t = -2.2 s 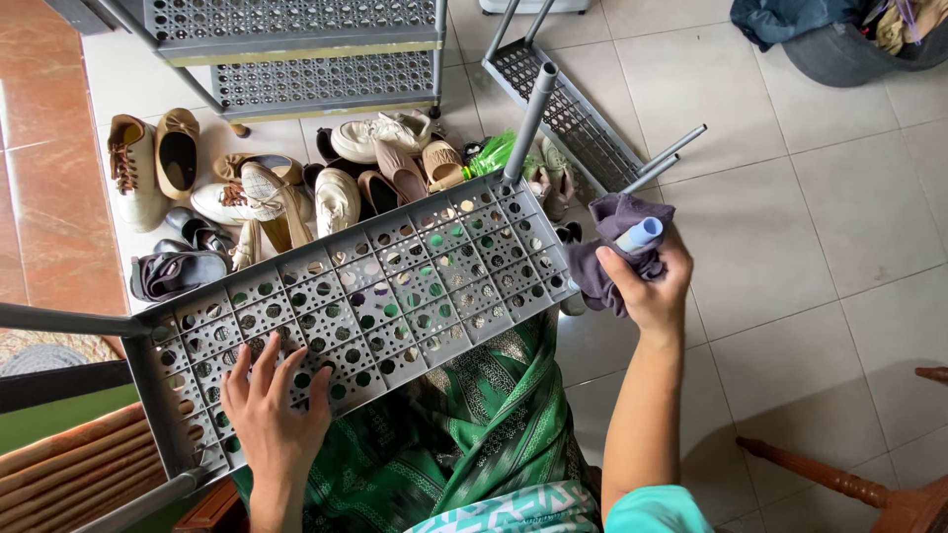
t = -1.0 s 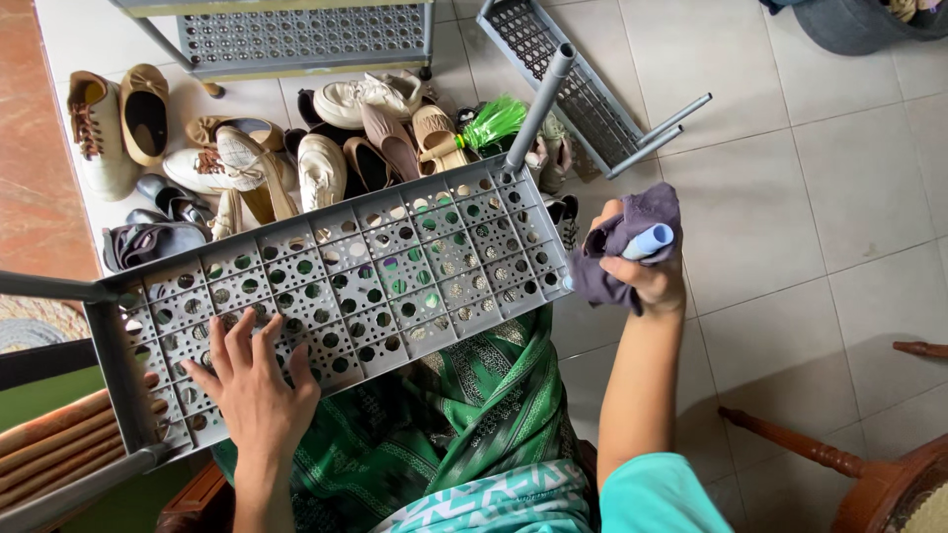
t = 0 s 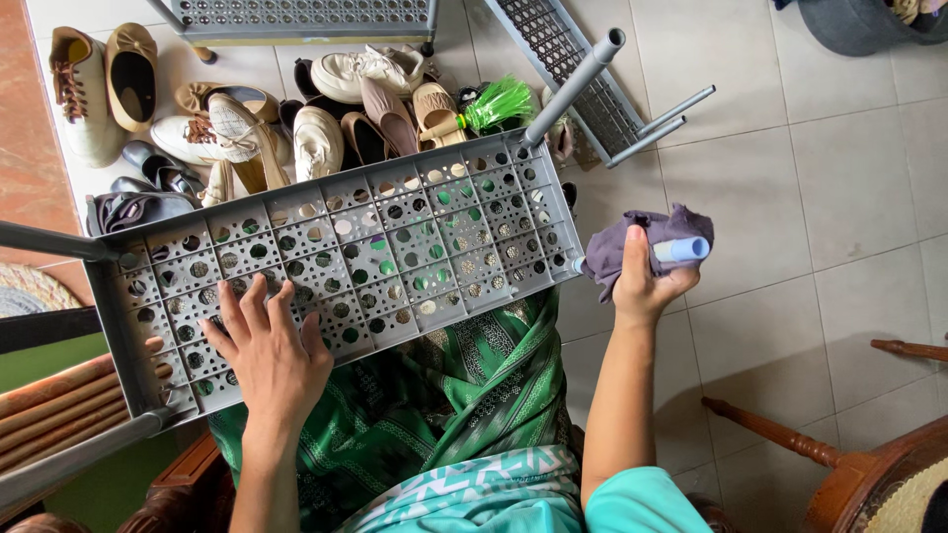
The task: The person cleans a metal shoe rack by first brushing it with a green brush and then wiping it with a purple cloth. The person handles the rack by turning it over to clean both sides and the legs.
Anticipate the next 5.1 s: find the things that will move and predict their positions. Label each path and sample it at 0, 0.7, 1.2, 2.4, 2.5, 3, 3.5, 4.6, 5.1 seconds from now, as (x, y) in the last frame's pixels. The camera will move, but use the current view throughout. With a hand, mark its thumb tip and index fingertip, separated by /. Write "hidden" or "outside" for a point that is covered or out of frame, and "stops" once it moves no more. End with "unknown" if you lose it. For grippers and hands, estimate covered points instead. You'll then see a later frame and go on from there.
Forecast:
gray perforated shoe rack shelf with legs: (347, 264) (353, 271) (353, 277) (353, 285) (359, 283) (373, 282) (361, 281) (344, 292) (313, 310)
purple cloth: (640, 244) (655, 264) (633, 188) (543, 146) (562, 150) (399, 216) (436, 184) (390, 207) (207, 313)
left hand: (312, 322)/(285, 286) (316, 324)/(288, 290) (316, 322)/(287, 287) (324, 325)/(296, 293) (325, 329)/(297, 294) (342, 331)/(304, 294) (335, 332)/(298, 295) (311, 339)/(298, 319) (153, 451)/(60, 455)
right hand: (638, 230)/(650, 230) (683, 242)/(667, 221) (638, 164)/(668, 156) (530, 121)/(545, 119) (542, 137)/(557, 129) (347, 240)/(347, 179) (430, 211)/(437, 188) (390, 208)/(383, 187) (178, 389)/(167, 387)

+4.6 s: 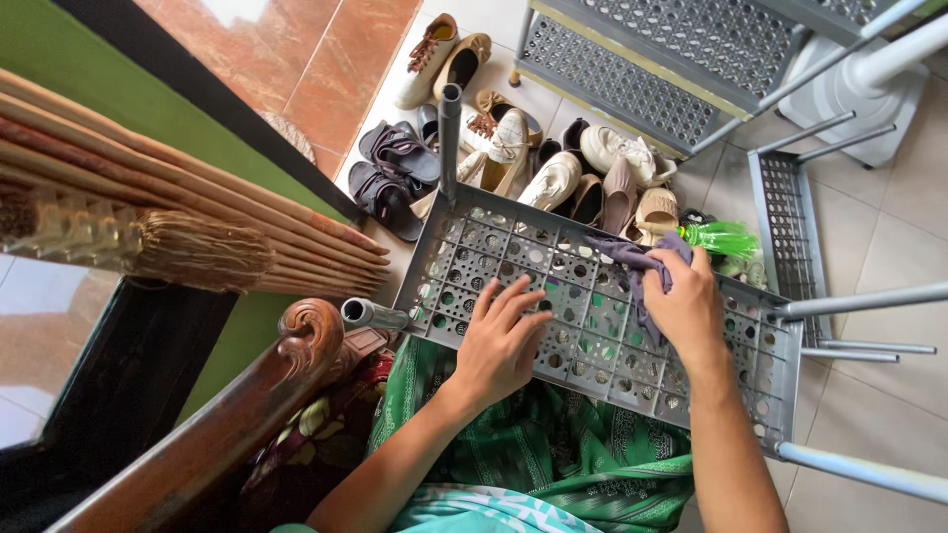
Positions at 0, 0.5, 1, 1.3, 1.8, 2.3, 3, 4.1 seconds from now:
gray perforated shoe rack shelf with legs: (597, 314) (600, 318) (596, 318) (593, 316) (594, 320) (595, 315) (602, 313) (608, 344)
purple cloth: (647, 269) (475, 260) (463, 262) (376, 300) (389, 303) (423, 340) (394, 248) (461, 298)
left hand: (539, 330)/(551, 311) (424, 340)/(368, 299) (363, 324)/(387, 291) (327, 330)/(322, 261) (354, 323)/(352, 273) (362, 309)/(371, 343) (371, 309)/(375, 354) (411, 315)/(383, 353)
right hand: (649, 271)/(651, 251) (420, 299)/(416, 293) (427, 310)/(408, 307) (394, 307)/(375, 262) (372, 331)/(364, 288) (413, 351)/(399, 328) (402, 269)/(412, 258) (450, 354)/(443, 340)

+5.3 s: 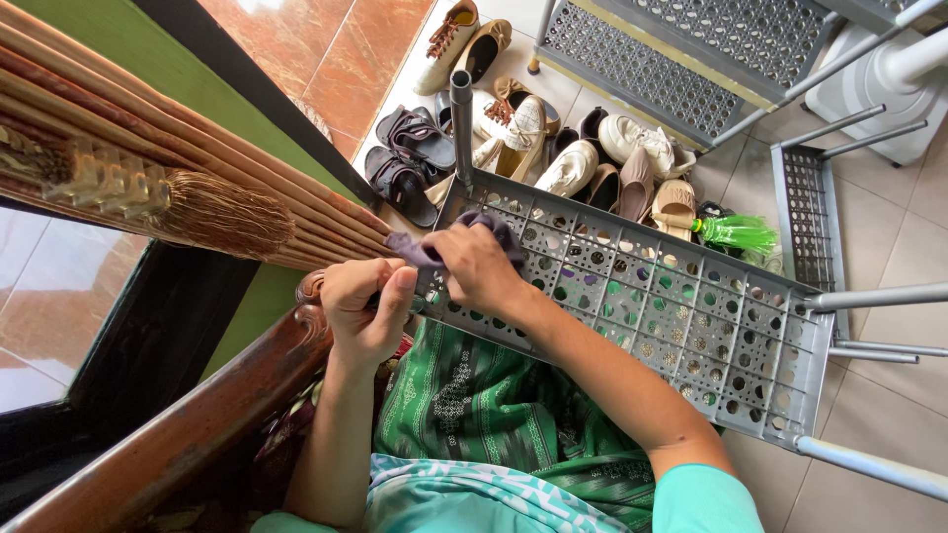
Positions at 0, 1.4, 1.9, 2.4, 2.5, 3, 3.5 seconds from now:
gray perforated shoe rack shelf with legs: (619, 301) (609, 275) (613, 278) (626, 287) (627, 299) (622, 291) (619, 295)
purple cloth: (467, 241) (634, 296) (629, 307) (587, 141) (507, 100) (505, 176) (498, 169)
left hand: (412, 266)/(383, 305) (411, 267)/(380, 304) (390, 275)/(392, 285) (456, 323)/(427, 347) (456, 316)/(427, 342) (447, 307)/(430, 336) (444, 304)/(420, 335)
right hand: (445, 273)/(426, 252) (596, 349)/(578, 330) (620, 337)/(640, 283) (562, 167)/(604, 108) (474, 125)/(516, 62) (448, 194)/(455, 165) (462, 204)/(462, 176)

